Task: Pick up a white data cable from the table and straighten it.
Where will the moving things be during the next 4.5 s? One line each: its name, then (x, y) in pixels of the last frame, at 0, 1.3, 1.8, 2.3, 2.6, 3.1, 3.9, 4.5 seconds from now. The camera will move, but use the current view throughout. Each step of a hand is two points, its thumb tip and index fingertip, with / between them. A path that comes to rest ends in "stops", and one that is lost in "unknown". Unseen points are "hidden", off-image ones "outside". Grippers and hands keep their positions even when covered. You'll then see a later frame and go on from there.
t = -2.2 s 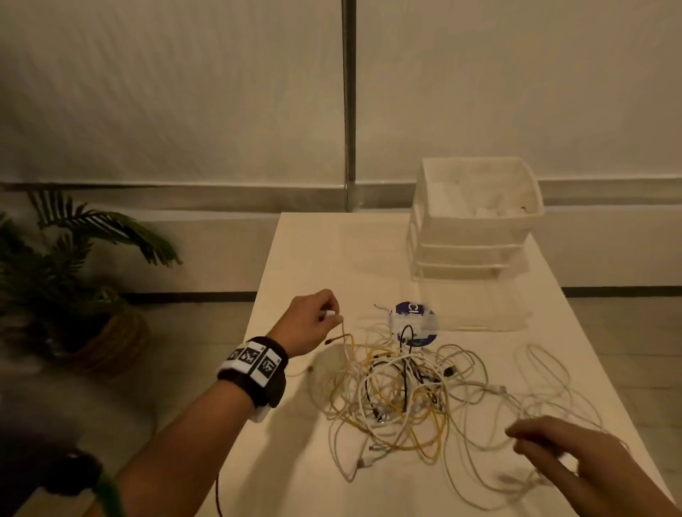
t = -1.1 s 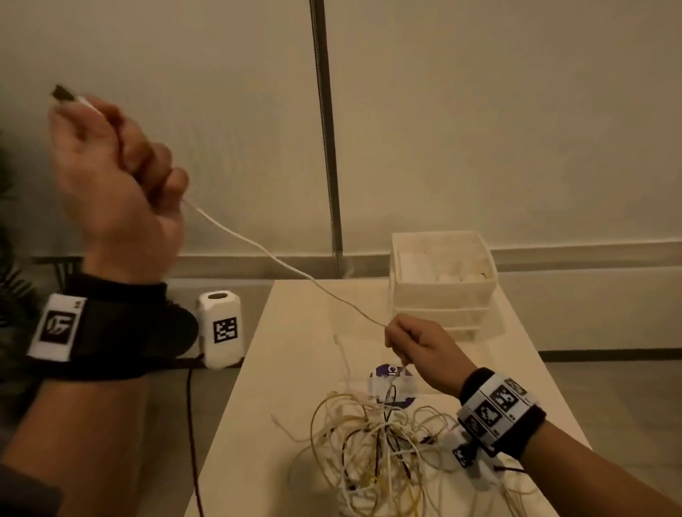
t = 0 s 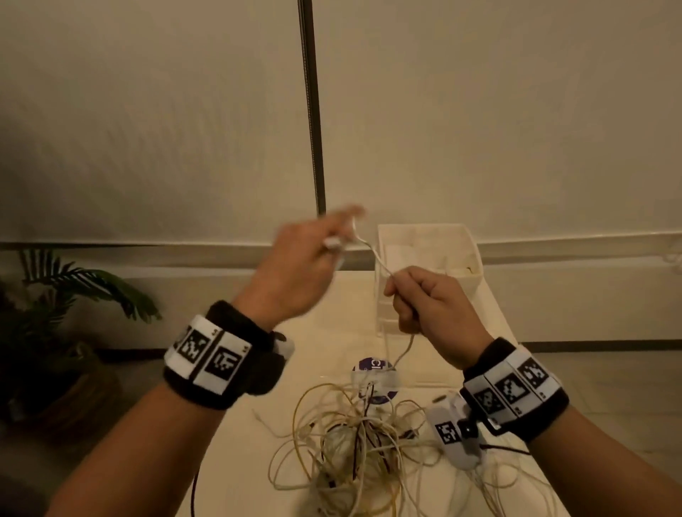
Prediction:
white USB cable: (409, 345) (411, 284) outside outside outside outside (213, 515) (320, 402)
white cable with silver plug: (351, 446) (351, 446) (351, 446) (351, 446) (351, 446) (351, 446) (308, 377) (358, 310)
left hand: (336, 234)/(360, 214) (372, 240)/(377, 264) (364, 212)/(377, 250) (411, 290)/(384, 322) (471, 315)/(433, 379) (285, 309)/(312, 367) (199, 324)/(234, 359) (341, 250)/(344, 282)
right hand: (398, 274)/(388, 297) (440, 315)/(424, 334) unknown

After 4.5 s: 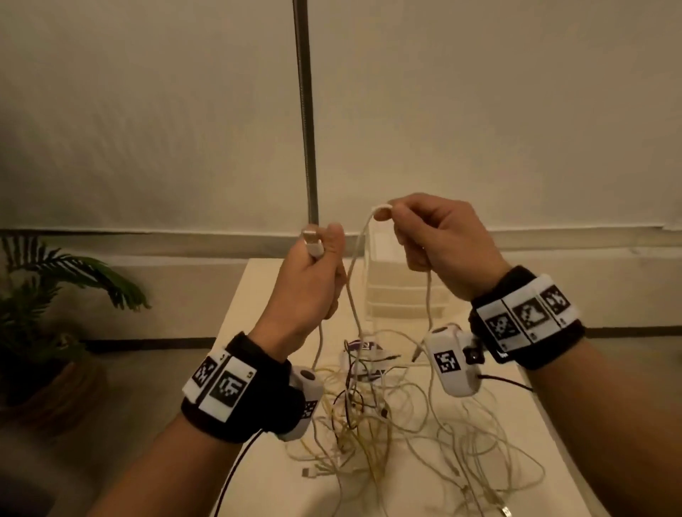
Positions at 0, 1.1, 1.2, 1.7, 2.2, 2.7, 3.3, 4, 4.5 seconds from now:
white USB cable: (319, 357) (308, 343) (324, 349) (336, 342) (338, 353) (273, 390) (286, 419) (299, 412) (294, 415)
white cable with silver plug: (351, 282) (404, 296) (378, 291) (366, 322) (365, 345) (346, 334) (360, 282) (382, 319) (368, 237)
left hand: (337, 222)/(339, 253) (337, 215)/(349, 194) (353, 219)/(378, 203) (362, 231)/(394, 210) (382, 235)/(405, 267) (310, 188)/(324, 230) (315, 213)/(331, 235) (338, 233)/(347, 252) (278, 177)/(285, 123)
right hand: (398, 204)/(381, 213) (468, 295)/(429, 254) (449, 292)/(411, 252) (403, 257)/(393, 290) (369, 276)/(359, 308) (391, 348)/(408, 379) (379, 303)/(362, 315) (372, 258)/(355, 285) (387, 274)/(375, 290)

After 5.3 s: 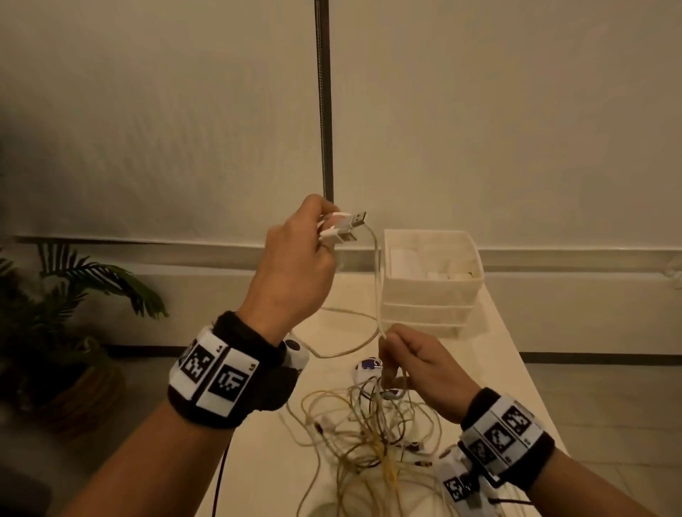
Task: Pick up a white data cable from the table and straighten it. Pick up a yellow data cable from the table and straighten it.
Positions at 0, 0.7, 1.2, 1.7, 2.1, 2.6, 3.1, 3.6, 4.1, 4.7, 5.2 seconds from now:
white USB cable: (309, 437) (289, 433) (279, 490) outside outside outside (318, 410) (338, 399) (285, 449) (283, 447) (323, 458)
white cable with silver plug: (378, 298) (390, 319) (339, 459) outside outside outside (321, 403) (341, 393) (305, 443) (284, 436) (325, 447)
yellow cable with black plug: (368, 453) (368, 453) (368, 453) (368, 453) outside (344, 489) (386, 414) (368, 405) (371, 359) (418, 302) (416, 387)
left hand: (327, 226)/(346, 218) (358, 275)/(365, 295) unknown
right hand: (387, 335)/(386, 361) (405, 336)/(389, 357) outside outside outside (429, 355)/(432, 366) (418, 291)/(418, 302) (384, 304)/(368, 292) (404, 364)/(406, 395) (437, 337)/(436, 366) (425, 320)/(411, 343)

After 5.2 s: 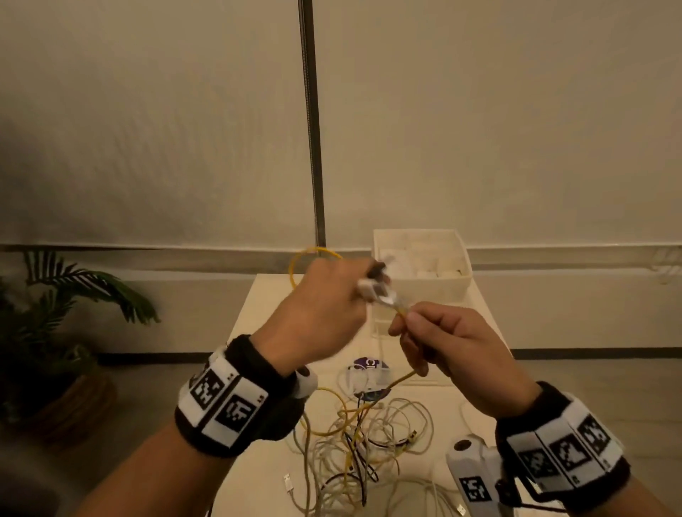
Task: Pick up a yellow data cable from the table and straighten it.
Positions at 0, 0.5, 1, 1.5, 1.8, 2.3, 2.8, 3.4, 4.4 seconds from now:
white USB cable: (306, 453) (329, 449) (293, 422) (288, 463) (320, 502) outside outside (392, 408) (321, 418)
white cable with silver plug: (308, 442) (334, 433) (297, 422) (294, 451) (326, 488) outside outside (396, 408) (335, 402)
yellow cable with black plug: (400, 381) (411, 406) (365, 301) (355, 358) (344, 422) (383, 510) (392, 507) (404, 440) (332, 388)
white USB cable: (496, 475) (496, 475) (496, 475) (496, 475) (496, 475) (496, 475) (517, 489) (493, 381) (366, 327)
left hand: (356, 278)/(385, 287) (381, 289)/(416, 273) (292, 184)/(306, 213) (311, 219)/(326, 235) unknown
right hand: (407, 315)/(394, 338) (401, 306)/(395, 334) (423, 388)/(417, 414) (425, 491)/outside outside outside outside (471, 307)/(455, 300) (411, 367)/(419, 394)

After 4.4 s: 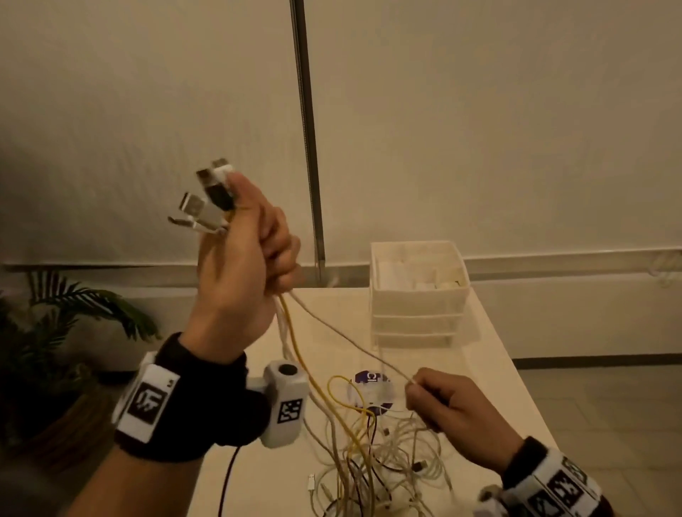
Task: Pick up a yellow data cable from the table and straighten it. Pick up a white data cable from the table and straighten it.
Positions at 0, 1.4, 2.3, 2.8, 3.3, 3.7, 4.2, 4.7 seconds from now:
white USB cable: (314, 437) (332, 413) (319, 397) (284, 447) (236, 516) outside (182, 485) (294, 388)
white cable with silver plug: (328, 421) (336, 413) (322, 413) (283, 459) outside outside (176, 470) (298, 388)
yellow cable with black plug: (330, 405) (348, 476) (334, 469) (294, 510) outside outside (194, 496) (311, 457)
white USB cable: (357, 345) (399, 416) (378, 365) (320, 424) (237, 510) outside (144, 467) (296, 393)
off-white USB cable: hidden hidden hidden (381, 505) (381, 505) (381, 505) (333, 468) (382, 399)
left hand: (250, 177)/(263, 239) (424, 327)/(435, 317) (360, 265)/(373, 260) unknown
right hand: (407, 383)/(415, 410) (419, 321)/(426, 364) (412, 399)/(406, 432) unknown

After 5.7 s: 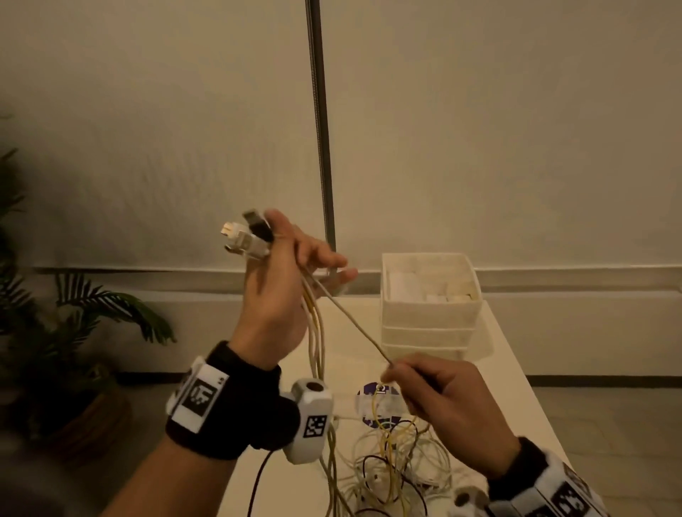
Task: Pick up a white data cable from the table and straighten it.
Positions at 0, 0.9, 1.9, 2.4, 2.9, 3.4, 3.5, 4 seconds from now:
white USB cable: (328, 448) (291, 460) (266, 449) (294, 466) (315, 468) (274, 451) (266, 453) (286, 492)
white cable with silver plug: (331, 448) (294, 455) (274, 450) (303, 467) (320, 469) (278, 452) (272, 454) (292, 493)
yellow cable with black plug: (330, 469) (310, 456) (276, 455) (311, 462) (308, 489) (271, 446) (262, 453) (295, 499)
white USB cable: (322, 368) (321, 472) (306, 457) (328, 474) (332, 485) (301, 470) (297, 475) outside
off-white USB cable: (357, 325) (378, 285) (361, 315) (362, 317) (386, 391) (331, 330) (355, 333) (386, 449)
left hand: (276, 208)/(311, 259) (292, 242)/(297, 231) (279, 251)/(292, 220) (334, 264)/(329, 270) (370, 327)/(397, 279) (244, 223)/(253, 240) (264, 233)/(265, 229) (347, 332)/(353, 335)
right hand: (394, 369)/(385, 386) (407, 350)/(403, 375) (401, 358)/(394, 384) (390, 343)/(373, 358) (388, 316)/(376, 340) (405, 392)/(398, 417) (413, 394)/(410, 421) (401, 354)/(390, 373)

